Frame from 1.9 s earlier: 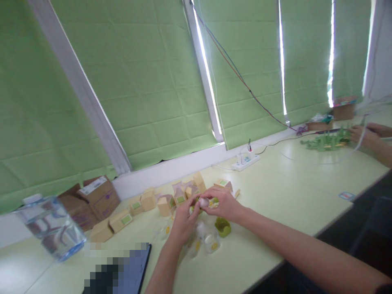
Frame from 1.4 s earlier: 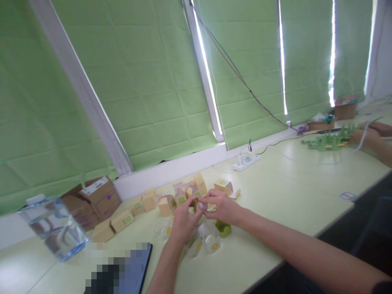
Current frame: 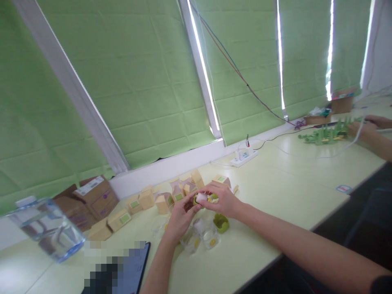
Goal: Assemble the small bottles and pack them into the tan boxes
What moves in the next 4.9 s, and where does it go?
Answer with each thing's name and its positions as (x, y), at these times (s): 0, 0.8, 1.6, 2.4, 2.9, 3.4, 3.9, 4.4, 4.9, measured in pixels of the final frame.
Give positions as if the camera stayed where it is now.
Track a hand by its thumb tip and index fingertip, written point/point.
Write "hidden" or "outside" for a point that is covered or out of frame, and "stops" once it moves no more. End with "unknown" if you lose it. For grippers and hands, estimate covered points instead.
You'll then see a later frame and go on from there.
green bottle cap with yellow loop: (195, 200) (195, 200) (186, 199) (186, 197) (186, 196) (194, 198) (197, 200) stops
white bottle insert: (202, 198) (202, 198) (190, 195) (189, 193) (191, 193) (199, 197) (202, 197) (205, 197) hidden
clear bottle shell with yellow label: (210, 240) (210, 240) (208, 239) (210, 216) (207, 205) (206, 197) stops
left hand: (202, 206)/(201, 192) (203, 206)/(201, 193) (194, 201)/(187, 190) (192, 199)/(186, 188) (193, 198)/(186, 188) (199, 206)/(194, 190) (202, 208)/(198, 191) (198, 203)/(199, 193) (197, 200)/(196, 193)
right hand: (202, 203)/(197, 193) (202, 203)/(198, 193) (211, 248)/(204, 228) (206, 226)/(197, 210) (205, 217)/(199, 198) (204, 206)/(200, 191) (203, 205)/(201, 192) (203, 209)/(199, 194) (201, 213)/(199, 193)

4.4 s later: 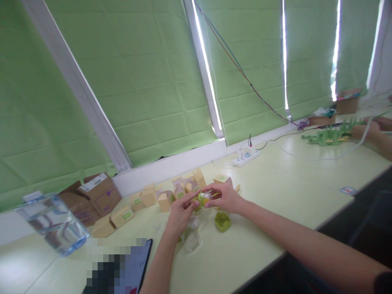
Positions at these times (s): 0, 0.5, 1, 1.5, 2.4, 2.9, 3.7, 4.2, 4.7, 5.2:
green bottle cap with yellow loop: (202, 198) (201, 197) (202, 204) (203, 207) (205, 209) stops
clear bottle shell with yellow label: (208, 195) (207, 196) (209, 201) (210, 202) hidden hidden (209, 216) stops
green bottle cap with yellow loop: (223, 221) (223, 221) (223, 221) (223, 221) (223, 221) (223, 221) (223, 221) (223, 221) (221, 224) (200, 205)
small green inner ring: (217, 191) (217, 191) (217, 191) (217, 191) (217, 191) (217, 191) (216, 195) (218, 193) (214, 194) (209, 196)
left hand: (201, 201)/(201, 191) (199, 198)/(198, 191) (200, 199)/(200, 202) (200, 199)/(201, 203) (190, 196)/(193, 200) (188, 198)/(191, 203) (190, 199)/(192, 206) (197, 199)/(199, 203) (229, 235)/(229, 220) (211, 208)/(206, 202)
right hand: (205, 207)/(202, 192) (203, 211)/(201, 191) (204, 216)/(200, 199) (203, 216)/(207, 206) (204, 217)/(201, 205) (202, 225)/(195, 224) (218, 209)/(218, 208) (213, 195)/(213, 196) (209, 198)/(210, 198) (209, 189)/(207, 190)

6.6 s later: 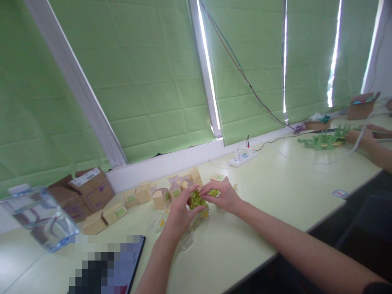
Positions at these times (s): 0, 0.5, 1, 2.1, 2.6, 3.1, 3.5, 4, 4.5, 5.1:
green bottle cap with yellow loop: (195, 200) (196, 201) (194, 200) (199, 195) (202, 194) (203, 194) (204, 196) (203, 194) (204, 193) (203, 196)
left hand: (203, 208)/(199, 187) (204, 209)/(201, 189) (203, 208)/(198, 185) (202, 203)/(200, 188) (205, 205)/(199, 190) (202, 203)/(198, 190) (204, 205)/(198, 197) (199, 197)/(198, 197) (198, 198)/(198, 197) (197, 202)/(198, 205)
right hand: (203, 198)/(201, 196) (203, 199)/(200, 197) (203, 202)/(202, 204) (203, 199)/(203, 198) (203, 199)/(203, 199) (204, 198)/(201, 195) (203, 201)/(202, 198) (203, 198)/(201, 194) (201, 201)/(198, 188) (200, 207)/(196, 191)

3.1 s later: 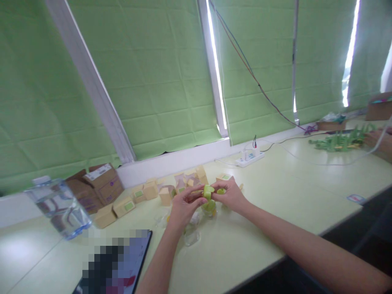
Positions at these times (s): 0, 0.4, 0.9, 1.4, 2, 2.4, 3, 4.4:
green bottle cap with yellow loop: (208, 192) (209, 194) (208, 192) (210, 191) (208, 194) (207, 200) (208, 193) (187, 190)
left hand: (207, 200)/(204, 187) (209, 203)/(203, 194) (204, 195)/(203, 194) (204, 195)/(203, 194) (202, 199)/(203, 202) (196, 200)/(195, 205) (199, 200)/(196, 193) (192, 196)/(188, 183)
right hand: (209, 196)/(206, 192) (209, 199)/(207, 195) (208, 195)/(206, 191) (207, 198)/(203, 185) (206, 204)/(202, 189) (204, 210)/(201, 195) (208, 198)/(205, 186) (202, 223)/(196, 212)

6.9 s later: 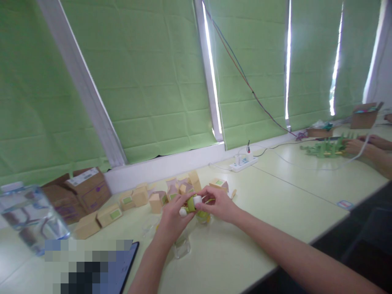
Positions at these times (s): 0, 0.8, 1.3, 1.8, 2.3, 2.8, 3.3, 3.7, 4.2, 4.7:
green bottle cap with yellow loop: (191, 204) (192, 205) (192, 207) (192, 207) (194, 204) (195, 205) (189, 205) (173, 202) (173, 198) (188, 200)
white bottle insert: (198, 201) (199, 200) (198, 201) (198, 201) (200, 201) (201, 201) (195, 199) (177, 197) (178, 193) (195, 198)
clear bottle shell with yellow label: (181, 247) (181, 247) (181, 247) (181, 247) (181, 247) (181, 247) (181, 247) (181, 247) (202, 209) (203, 196)
left hand: (195, 210)/(196, 194) (193, 202)/(196, 194) (192, 201)/(196, 194) (192, 199)/(196, 194) (194, 199)/(198, 193) (194, 199)/(200, 193) (198, 208)/(195, 195) (182, 199)/(179, 194) (185, 199)/(179, 187) (195, 207)/(188, 193)
right hand: (198, 207)/(198, 198) (201, 207)/(195, 194) (200, 208)/(194, 195) (200, 208)/(193, 193) (201, 208)/(202, 201) (200, 208)/(202, 200) (203, 196)/(199, 195) (196, 217)/(194, 212) (198, 226)/(196, 205) (202, 206)/(200, 190)

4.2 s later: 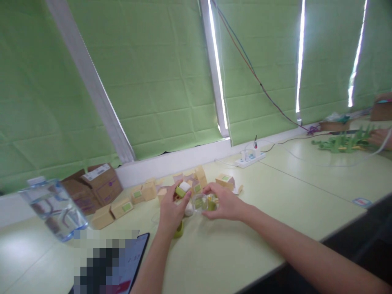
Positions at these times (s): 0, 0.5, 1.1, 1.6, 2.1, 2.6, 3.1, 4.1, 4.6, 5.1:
green bottle cap with yellow loop: (180, 192) (195, 194) (199, 195) (201, 197) (203, 200) (197, 198) (197, 199) (187, 189) stops
white bottle insert: (184, 187) (201, 192) (204, 195) (207, 197) (210, 199) (205, 199) (201, 196) (193, 190) stops
clear bottle shell with yellow label: (208, 203) (210, 191) (207, 194) (209, 196) (211, 198) (206, 199) (202, 196) (194, 190) stops
small tan box with green label: (225, 182) (225, 182) (225, 182) (225, 182) (225, 182) (225, 182) (226, 181) (199, 216) (201, 220) (202, 217)
left hand: (191, 193)/(185, 182) (201, 202)/(194, 188) (196, 195)/(199, 187) (197, 194)/(200, 199) (201, 197)/(205, 209) (199, 199)/(200, 191) (201, 201)/(200, 191) (188, 190)/(190, 183) (189, 190)/(190, 182) (184, 191)/(186, 181)
right hand: (205, 219)/(202, 200) (208, 201)/(206, 185) (206, 206)/(203, 188) (204, 210)/(204, 189) (205, 211)/(206, 195) (211, 205)/(209, 184) (228, 185)/(232, 173) (210, 223)/(201, 193) (209, 196)/(206, 188) (208, 194)/(204, 191)

